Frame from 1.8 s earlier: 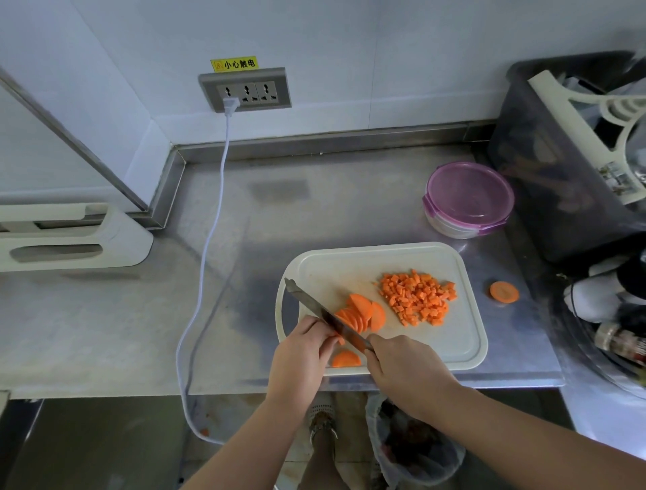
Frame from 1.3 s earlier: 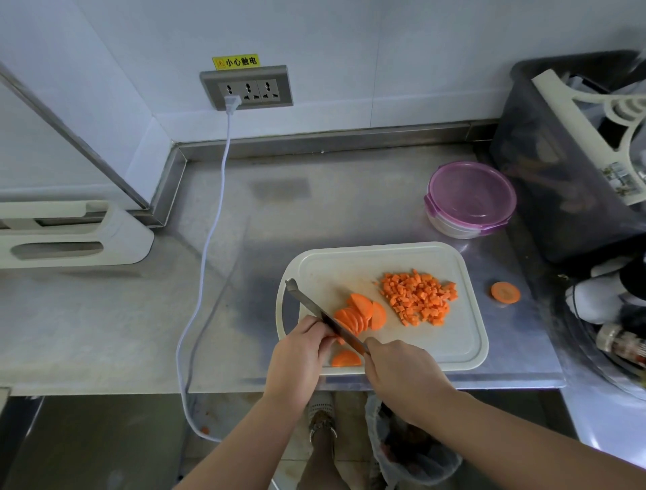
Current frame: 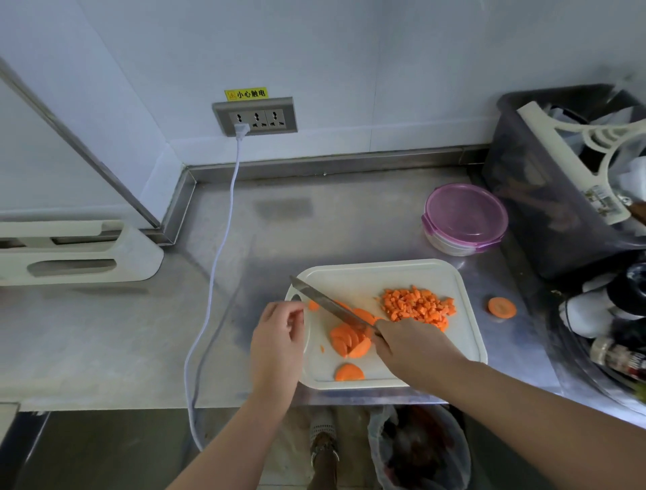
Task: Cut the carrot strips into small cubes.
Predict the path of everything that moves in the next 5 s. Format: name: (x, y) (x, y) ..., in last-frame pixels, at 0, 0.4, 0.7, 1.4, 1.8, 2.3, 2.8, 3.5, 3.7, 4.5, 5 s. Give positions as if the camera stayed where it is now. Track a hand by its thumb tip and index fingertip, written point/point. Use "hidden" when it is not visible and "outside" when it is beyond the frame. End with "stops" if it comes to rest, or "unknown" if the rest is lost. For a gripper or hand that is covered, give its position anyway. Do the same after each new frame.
kitchen knife: (348, 316) (393, 321) (402, 315) (405, 301) (410, 309) (426, 309) (430, 310) (441, 309) (438, 309) (419, 314) (419, 314)
pile of carrot slices: (351, 337) (351, 337) (351, 337) (371, 331) (372, 331) (365, 325) (365, 325) (364, 332) stops
left hand: (295, 313)/(302, 306) (360, 319)/(361, 300) (356, 301)/(360, 300) (362, 344)/(365, 332) (372, 341)/(367, 337) (385, 339)/(382, 334) (397, 353)/(384, 337) (359, 304)/(378, 300) (351, 311)/(363, 302) (348, 368)/(355, 362) (358, 370)/(349, 345)
right hand: (370, 326)/(374, 329) (413, 347)/(410, 336) (409, 323)/(404, 316) (426, 311)/(429, 306) (434, 322)/(436, 315) (452, 325)/(452, 317) (456, 327)/(455, 319) (465, 329)/(461, 322) (463, 330)/(461, 326) (444, 332)/(450, 332) (444, 333)/(451, 334)

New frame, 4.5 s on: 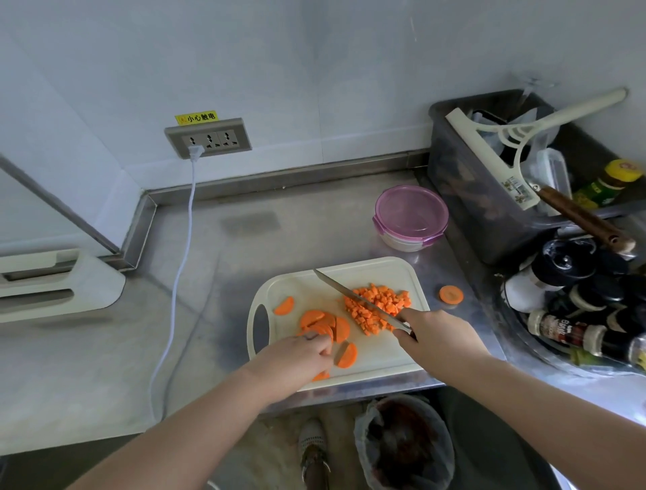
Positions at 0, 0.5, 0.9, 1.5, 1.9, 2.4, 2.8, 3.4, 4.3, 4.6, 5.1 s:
kitchen knife: (371, 307) (372, 307) (370, 306) (377, 308) (380, 310) (376, 311) (379, 312) (381, 311) (384, 308) (376, 310) (371, 312)
pile of carrot slices: (323, 327) (322, 331) (322, 326) (322, 326) (322, 326) (322, 326) (322, 326) (322, 326) (308, 322) (297, 320) (291, 314)
half-moon carrot piece: (320, 376) (318, 368) (319, 372) (341, 344) (351, 351) (345, 348) (350, 352) (359, 355) (347, 358) stops
small carrot end slice: (285, 306) (285, 306) (285, 306) (285, 306) (285, 306) (285, 306) (285, 306) (285, 306) (284, 306) (269, 300) (267, 299)
left hand: (312, 368)/(319, 362) (322, 368)/(313, 347) (318, 366)/(315, 351) (348, 351)/(340, 348) (348, 349)/(346, 339) (346, 345)/(340, 341) (359, 351)/(342, 333) (349, 356)/(347, 336) (310, 351)/(319, 330) (304, 326)/(308, 315) (305, 329)/(306, 328)
right hand: (394, 321)/(401, 321) (395, 322)/(403, 323) (392, 321)/(398, 320) (400, 324)/(405, 324) (404, 325)/(407, 324) (401, 326)/(406, 327) (403, 327)/(404, 323) (406, 327)/(408, 330) (408, 325)/(412, 329) (398, 326)/(403, 329) (391, 325)/(400, 332)

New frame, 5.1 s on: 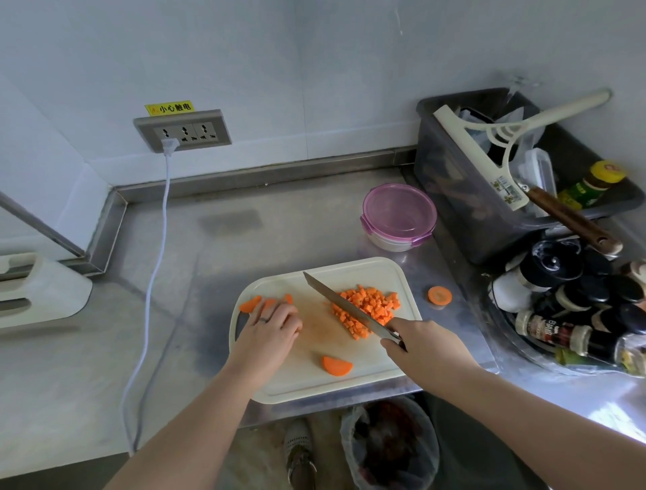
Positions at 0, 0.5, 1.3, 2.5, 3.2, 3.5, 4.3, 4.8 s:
kitchen knife: (361, 316) (347, 328) (342, 330) (338, 325) (334, 325) (335, 315) (372, 318) (354, 310)
half-moon carrot piece: (337, 366) (337, 364) (319, 339) (322, 320) stops
left hand: (292, 334)/(292, 333) (338, 359)/(337, 336) (317, 351)/(320, 337) (313, 314)/(314, 306) (314, 316)/(317, 313) (316, 315)/(316, 314) (349, 283)/(363, 285) (289, 287)/(293, 276)
right hand: (382, 330)/(391, 337) (365, 344)/(371, 355) (359, 345)/(363, 358) (348, 346)/(352, 352) (345, 349)/(344, 346) (352, 335)/(345, 317) (396, 354)/(383, 328) (370, 330)/(361, 315)

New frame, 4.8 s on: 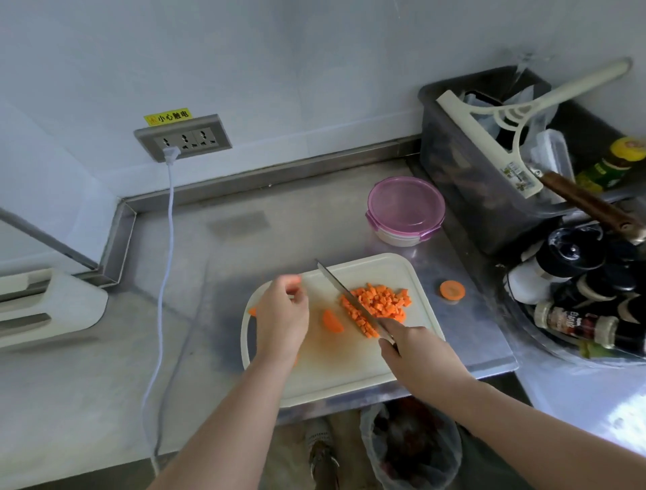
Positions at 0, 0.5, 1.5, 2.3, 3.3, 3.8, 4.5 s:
kitchen knife: (363, 310) (349, 324) (340, 324) (343, 318) (342, 323) (339, 321) (337, 325)
left hand: (296, 290)/(300, 278) (322, 317)/(321, 316) (331, 320)/(333, 323) (328, 320)/(327, 319) stops
right hand: (380, 330)/(371, 315) (362, 343)/(361, 344) (363, 352)/(350, 322) (365, 355)/(357, 335) (363, 356)/(352, 332) (363, 357)/(352, 332) (357, 352)/(348, 333)

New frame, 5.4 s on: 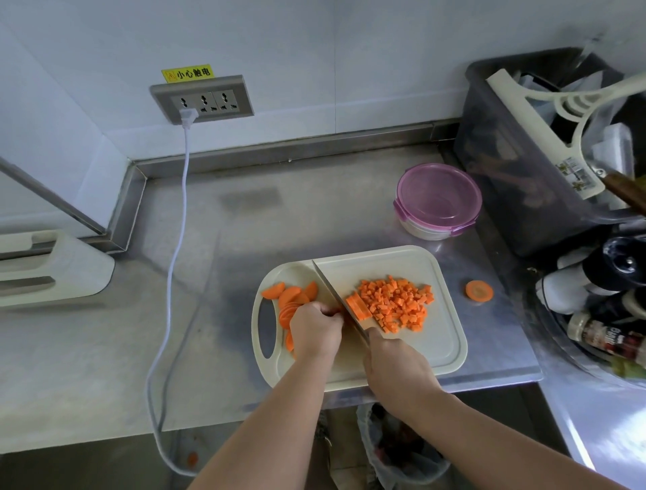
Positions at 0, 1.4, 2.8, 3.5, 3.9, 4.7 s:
kitchen knife: (352, 317) (390, 364) (450, 278) (443, 280) (440, 281) (447, 288)
left hand: (337, 309)/(338, 309) (361, 347)/(365, 343) (354, 296)/(365, 279) (360, 311)/(367, 294) (356, 310)/(359, 294) (357, 310)/(359, 296)
right hand: (374, 351)/(368, 331) (430, 375)/(386, 354) (484, 318)/(468, 291) (473, 315)/(458, 292) (470, 310)/(453, 290) (467, 319)/(453, 294)

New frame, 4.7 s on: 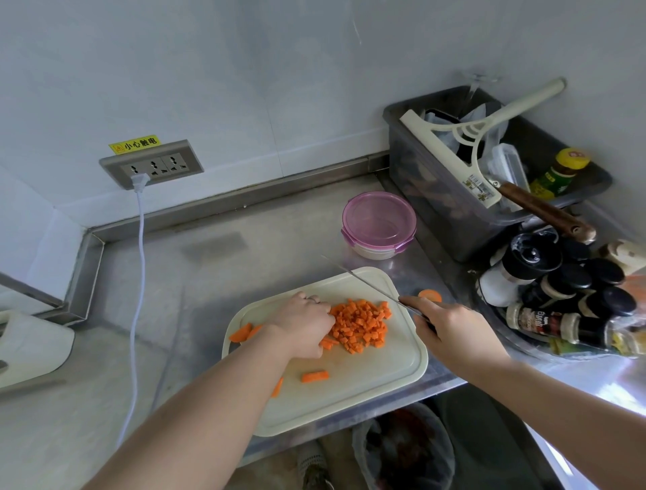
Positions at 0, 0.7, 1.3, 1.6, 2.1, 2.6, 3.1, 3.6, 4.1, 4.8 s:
kitchen knife: (396, 301) (395, 300) (375, 314) (366, 317) (341, 348) (337, 351) (337, 350) (337, 350) (344, 340) (346, 340)
bunch of carrot strips: (327, 341) (327, 336) (318, 373) (328, 372) stops
left hand: (322, 337)/(322, 324) (321, 333)/(320, 322) (314, 373)/(310, 363) (328, 366)/(318, 361) (323, 370)/(314, 349) (326, 366)/(321, 345) (322, 354)/(321, 357) (334, 366)/(324, 353) (293, 341)/(306, 329) (317, 344)/(314, 338)
right hand: (418, 327)/(401, 306) (413, 314)/(399, 298) (400, 335)/(381, 317) (393, 332)/(371, 314) (360, 365)/(361, 375) (350, 370)/(346, 369) (351, 368)/(346, 364) (351, 368)/(346, 367) (358, 356)/(360, 364) (359, 357)/(360, 365)

